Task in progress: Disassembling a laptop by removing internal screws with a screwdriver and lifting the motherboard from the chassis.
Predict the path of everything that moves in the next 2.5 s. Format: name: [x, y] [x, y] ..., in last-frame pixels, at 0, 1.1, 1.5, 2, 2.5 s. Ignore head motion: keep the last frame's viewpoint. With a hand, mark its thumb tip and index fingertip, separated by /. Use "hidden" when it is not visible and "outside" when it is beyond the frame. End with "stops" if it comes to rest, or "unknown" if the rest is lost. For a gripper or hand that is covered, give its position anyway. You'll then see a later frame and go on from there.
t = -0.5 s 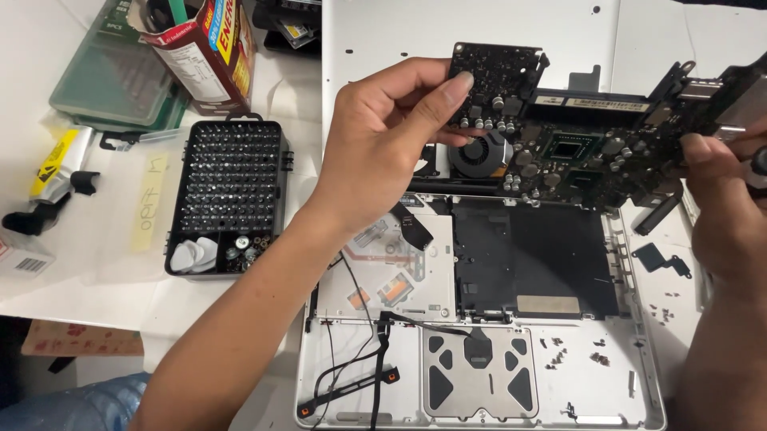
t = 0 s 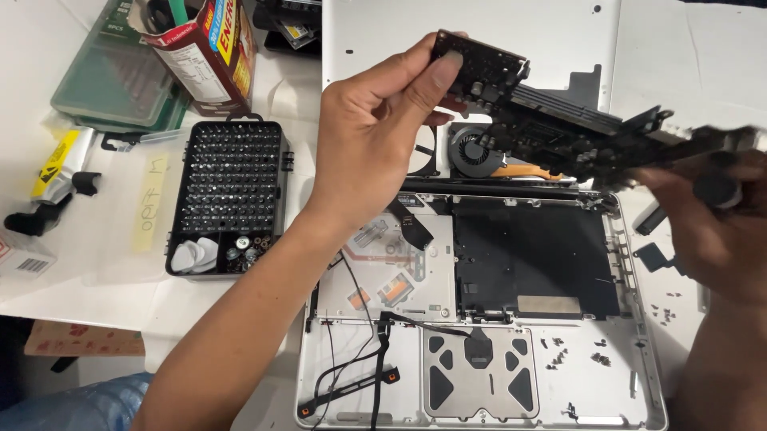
black laptop motherboard: [587, 126] [667, 159] [746, 108] [734, 106] [723, 105]
left hand: [447, 75]/[444, 37] [507, 165]/[518, 121] [503, 207]/[501, 208] [520, 211]/[510, 207] [514, 206]/[503, 212]
right hand: [645, 160]/[649, 173] outside outside unknown

